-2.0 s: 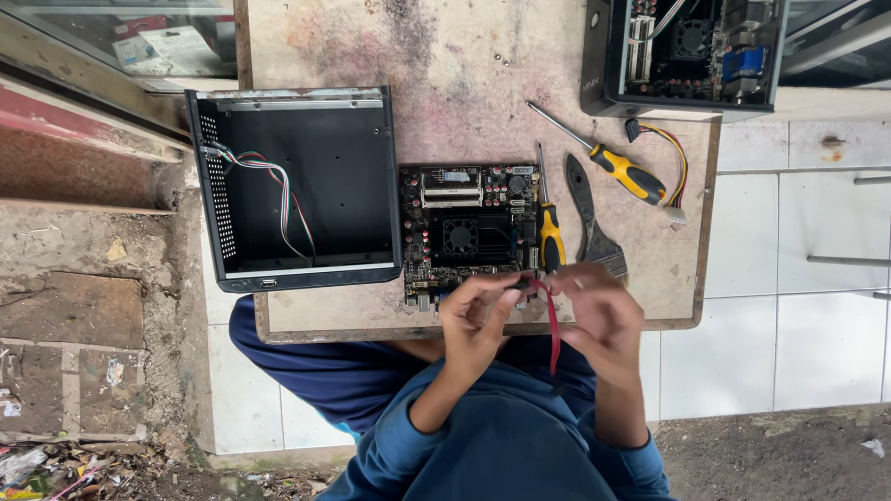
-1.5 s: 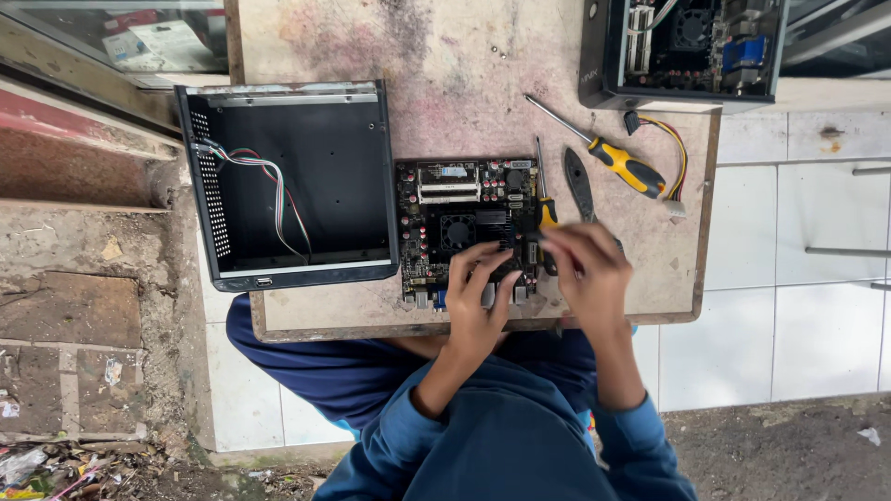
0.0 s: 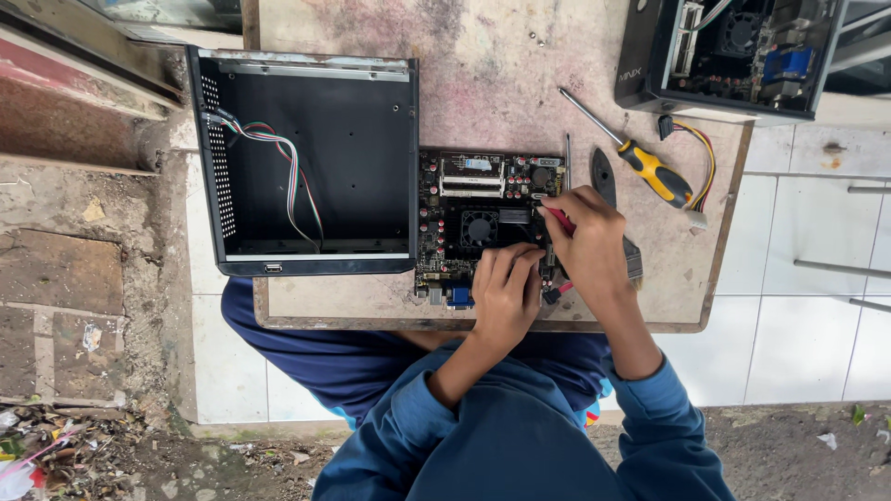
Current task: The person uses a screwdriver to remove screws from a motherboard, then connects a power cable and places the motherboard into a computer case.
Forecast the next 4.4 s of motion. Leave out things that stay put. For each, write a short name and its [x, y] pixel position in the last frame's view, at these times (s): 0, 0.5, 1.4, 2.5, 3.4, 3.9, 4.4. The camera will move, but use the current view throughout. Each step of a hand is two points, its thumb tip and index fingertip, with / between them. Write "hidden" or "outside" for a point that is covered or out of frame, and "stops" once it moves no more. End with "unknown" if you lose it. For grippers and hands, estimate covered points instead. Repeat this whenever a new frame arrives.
red SATA cable: [561, 221] [561, 284] [576, 252] [586, 257] stops
yellow, red and black power adapter cable: [709, 149] [709, 149] [709, 149] [709, 149] [710, 158] [510, 136] [519, 88]
left hand: [533, 259]/[543, 256] [528, 262]/[545, 261] [528, 241]/[539, 237] [556, 247]/[573, 241] [482, 272]/[502, 262] [486, 265]/[497, 257] [459, 298]/[442, 274]
right hand: [547, 207]/[547, 203] [543, 207]/[541, 207] [560, 260]/[560, 233] [694, 235]/[706, 222] [639, 220]/[652, 195] [564, 151]/[562, 150] [599, 121]/[599, 105]

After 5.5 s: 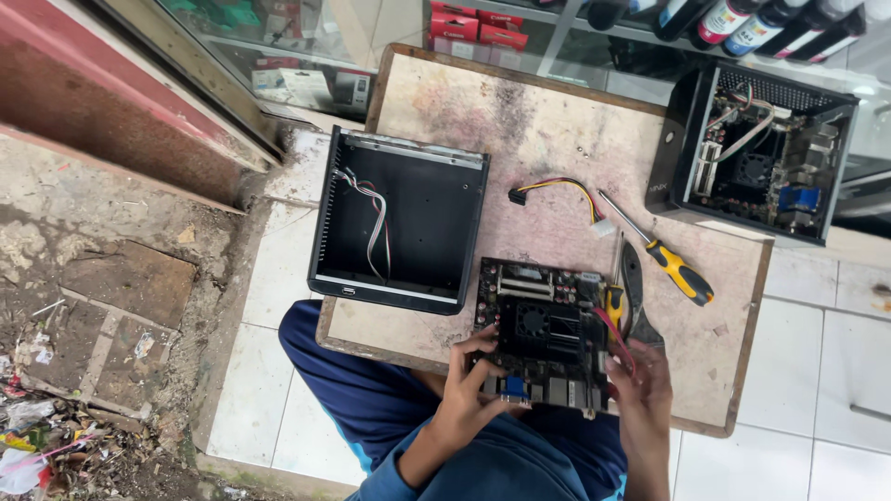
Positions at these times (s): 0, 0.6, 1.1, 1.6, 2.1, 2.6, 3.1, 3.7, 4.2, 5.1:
red SATA cable: [622, 348] [622, 348] [622, 348] [622, 348] [622, 348] [545, 259] [525, 295] [472, 275] [461, 269] [420, 279]
motherboard with fan: [544, 334] [598, 349] [601, 331] [591, 330] [631, 307] [517, 315] [534, 349] [510, 331] [507, 332] [497, 322]
empty black computer case: [401, 221] [406, 221] [456, 298] [456, 305] [455, 309] [444, 297] stops
multicolored front-panel wire bundle: [379, 203] [379, 203] [379, 203] [453, 276] [386, 392] [371, 391] [372, 372] [370, 386] [375, 383] [427, 343]
left hand: [519, 393]/[501, 381] [338, 247]/[319, 217] [378, 347]/[375, 289] [444, 320]/[436, 297] [411, 357]/[405, 354] [377, 361]/[400, 343] [377, 344]/[403, 327] [376, 357]/[401, 341] [384, 346]/[403, 335] [434, 351]/[444, 341]
right hand: [610, 361]/[630, 342] [648, 380]/[660, 357] [656, 375]/[669, 358] [639, 380]/[651, 350] [674, 370]/[697, 343] [556, 293]/[529, 253] [549, 311]/[524, 303] [485, 271]/[472, 248] [488, 249]/[476, 221] [412, 350]/[400, 347]

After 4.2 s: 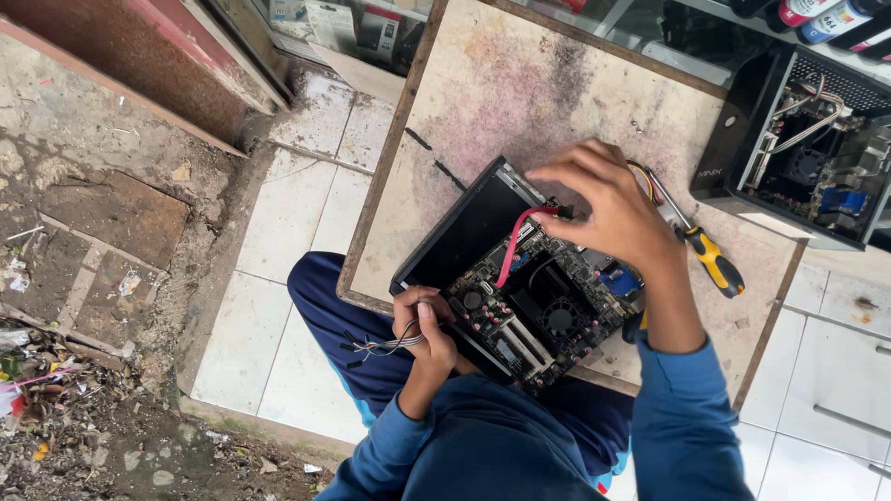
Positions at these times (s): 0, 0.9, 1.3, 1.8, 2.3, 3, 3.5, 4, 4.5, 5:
motherboard with fan: [543, 303] [544, 291] [544, 291] [544, 291] [544, 291] [544, 291] [544, 291] [544, 291] [552, 292] [545, 283]
multicolored front-panel wire bundle: [400, 342] [466, 306] [479, 288] [441, 294] [425, 298] [437, 288] [451, 301] [499, 334] [523, 343] [527, 355]
left hand: [419, 305]/[436, 295] [482, 314]/[490, 305] [471, 307]/[476, 308] [436, 281]/[444, 298] [435, 282]/[438, 280] [468, 295]/[457, 288] [466, 304]/[455, 288] [460, 330]/[454, 323] [506, 294]/[484, 298] [496, 326]/[479, 338]
right hand: [541, 215]/[535, 184] [465, 310]/[454, 305] [489, 299]/[492, 286] [516, 290]/[516, 281] [493, 293]/[470, 294] [490, 269]/[473, 280] [539, 304]/[535, 292] [571, 322]/[564, 314] [590, 339]/[586, 332] [570, 348]/[556, 345]

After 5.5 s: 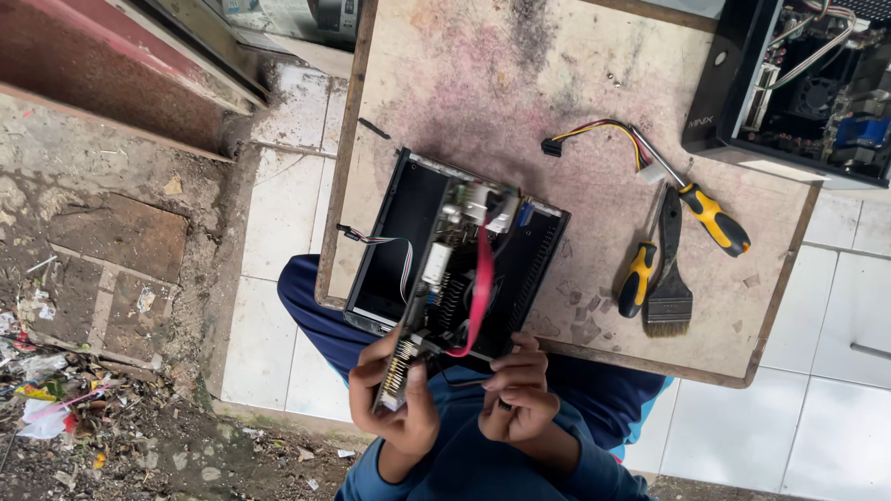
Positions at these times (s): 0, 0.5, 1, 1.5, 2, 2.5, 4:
motherboard with fan: [452, 285] [466, 292] [469, 304] [450, 305] [481, 310] [486, 308] [533, 236]
multicolored front-panel wire bundle: [466, 376] [409, 251] [409, 251] [462, 370] [506, 382] [510, 375] [500, 358]
left hand: [414, 369]/[400, 372] [440, 374]/[425, 371] [450, 374]/[412, 339] [418, 408]/[371, 321] [464, 367]/[421, 325] [466, 359]/[452, 344] [503, 327]/[507, 309]
right hand: [512, 402]/[507, 398] [491, 433]/[485, 425] [469, 462]/[455, 467] [471, 385]/[496, 380] [536, 381]/[543, 381] [545, 384]/[531, 374] [514, 350]/[529, 350]

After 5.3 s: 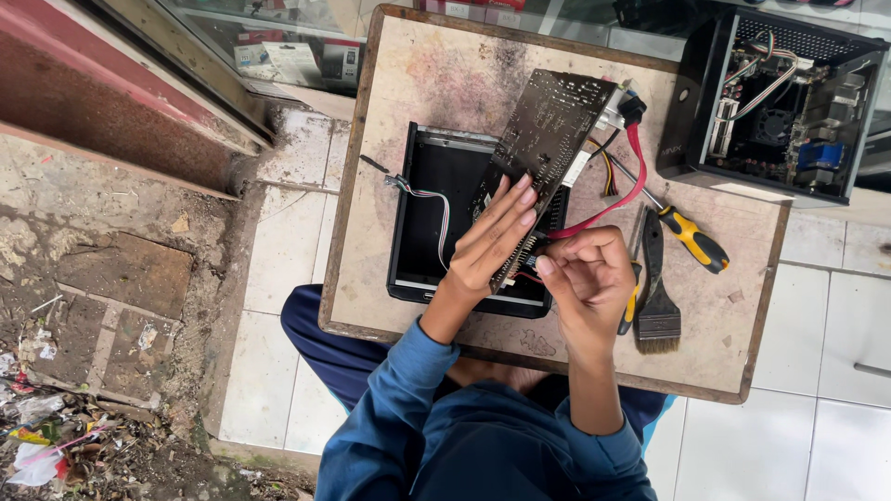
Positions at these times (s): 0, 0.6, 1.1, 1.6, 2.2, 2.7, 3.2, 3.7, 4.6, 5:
motherboard with fan: [546, 167] [543, 165] [543, 168] [546, 166] [546, 165] [534, 162] [539, 169] [525, 182] [522, 175] [541, 184]
multicolored front-panel wire bundle: [529, 274] [527, 269] [537, 273] [538, 274] [538, 271] [527, 266] [527, 268] [521, 269] [423, 201] [439, 204]
left hand: [525, 246]/[543, 211] [530, 255]/[538, 212] [538, 257]/[546, 221] [545, 259]/[549, 223] [543, 260]/[553, 221] [530, 269]/[537, 214] [538, 269]/[536, 207] [469, 286]/[521, 215] [558, 133]/[534, 57] [583, 140]/[564, 63]
right hand: [543, 258]/[569, 250] [539, 255]/[560, 247] [545, 265]/[550, 253] [545, 265]/[550, 252] [546, 265]/[550, 257] [532, 263]/[536, 255] [540, 255]/[545, 230] [531, 261]/[527, 235] [517, 253]/[526, 224] [443, 295]/[429, 278]

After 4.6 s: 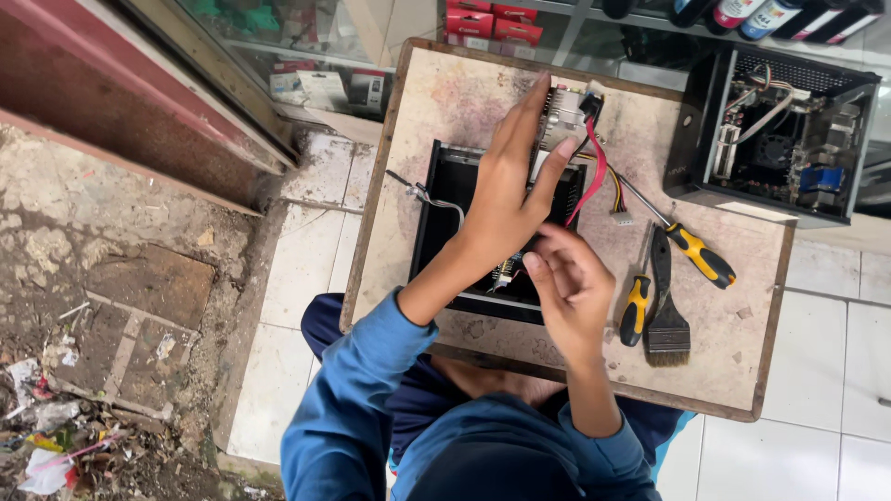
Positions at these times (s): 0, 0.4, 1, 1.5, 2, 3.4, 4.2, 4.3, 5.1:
motherboard with fan: [536, 181] [553, 190] [526, 173] [515, 168] [544, 194] [537, 200] [544, 204] stops
multicolored front-panel wire bundle: [445, 206] [458, 213] [469, 291] [510, 280] [528, 288] [541, 279] [543, 282] stops
left hand: [568, 144]/[548, 80] [591, 151]/[574, 86] [549, 121]/[539, 65] [529, 113]/[519, 61] [571, 147]/[577, 96] [548, 149]/[559, 94] [560, 154]/[564, 103] stops
right hand: [530, 255]/[539, 229] [459, 297]/[447, 280] [464, 309]/[469, 294] [508, 316]/[482, 310] [526, 313]/[509, 310] [553, 293]/[554, 287] [550, 293]/[551, 295] [553, 292]/[548, 293] [555, 289]/[545, 291]

